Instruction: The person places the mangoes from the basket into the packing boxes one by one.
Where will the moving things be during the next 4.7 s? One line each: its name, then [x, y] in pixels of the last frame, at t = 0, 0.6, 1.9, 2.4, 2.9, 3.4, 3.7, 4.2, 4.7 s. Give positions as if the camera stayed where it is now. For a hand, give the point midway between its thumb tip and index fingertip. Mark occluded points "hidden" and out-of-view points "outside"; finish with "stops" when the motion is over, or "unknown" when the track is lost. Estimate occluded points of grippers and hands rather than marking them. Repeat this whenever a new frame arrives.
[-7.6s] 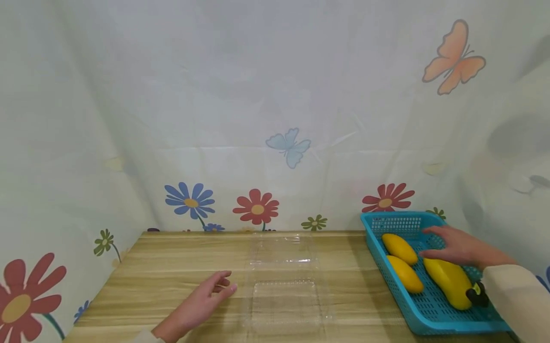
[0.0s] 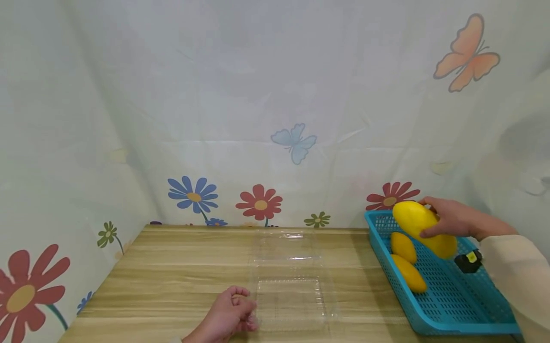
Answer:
large yellow mango: [424, 228] [411, 224] [375, 231] [359, 234] [334, 241] [318, 249] [309, 256] [300, 263] [294, 271]
right hand: [409, 220] [394, 217] [360, 226] [345, 232] [321, 240] [306, 247] [299, 254] [291, 262] [287, 267]

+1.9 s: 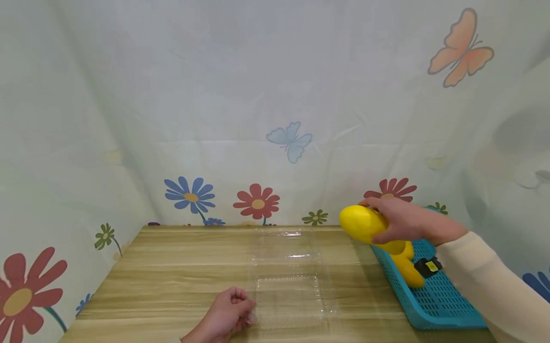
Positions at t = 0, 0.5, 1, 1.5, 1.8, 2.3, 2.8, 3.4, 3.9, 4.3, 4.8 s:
large yellow mango: [371, 228] [356, 232] [330, 239] [315, 247] [306, 254] [298, 261] [291, 269] [290, 274] [286, 276] stops
right hand: [356, 224] [342, 229] [318, 238] [303, 245] [296, 252] [288, 260] [284, 266] [284, 272] [279, 275] [274, 274] [274, 274]

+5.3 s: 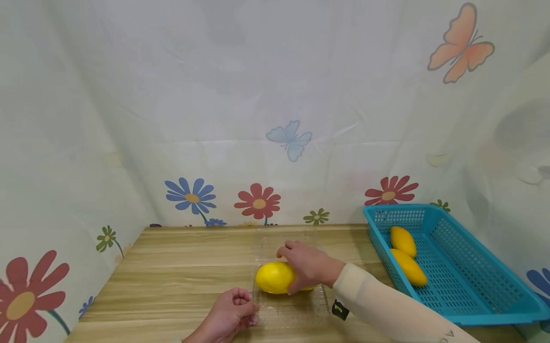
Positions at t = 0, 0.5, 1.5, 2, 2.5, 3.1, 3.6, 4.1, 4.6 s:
right hand: [277, 272] [289, 258] [328, 229] [354, 226] [372, 228] [384, 240] [387, 249] stops

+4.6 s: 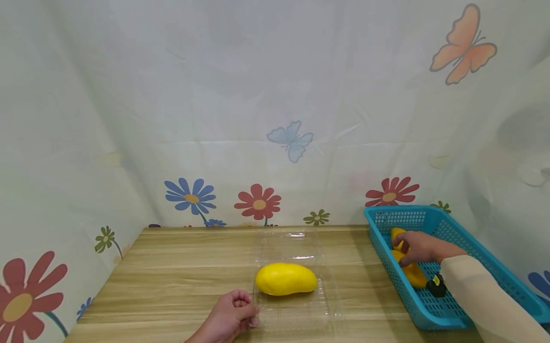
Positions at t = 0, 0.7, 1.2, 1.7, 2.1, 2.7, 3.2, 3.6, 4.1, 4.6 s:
small orange-yellow mango: [411, 270] [410, 270] [410, 270] [412, 271] [413, 270] [413, 266] [417, 264] [416, 259] [416, 255] [408, 252]
right hand: [388, 253] [391, 258] [392, 264] [393, 263] [396, 265] [398, 263] [401, 259] [400, 254] [400, 251] [392, 249]

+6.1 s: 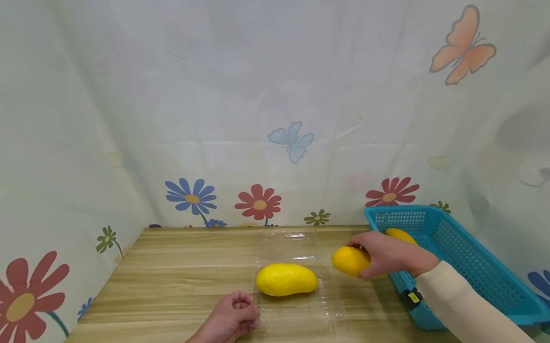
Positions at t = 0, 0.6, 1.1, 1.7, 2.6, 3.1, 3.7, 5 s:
small orange-yellow mango: [358, 262] [333, 274] [315, 286] [299, 296] [288, 304] [284, 307] stops
right hand: [342, 262] [319, 274] [302, 283] [288, 291] [278, 300] [275, 304] [271, 309] [292, 282]

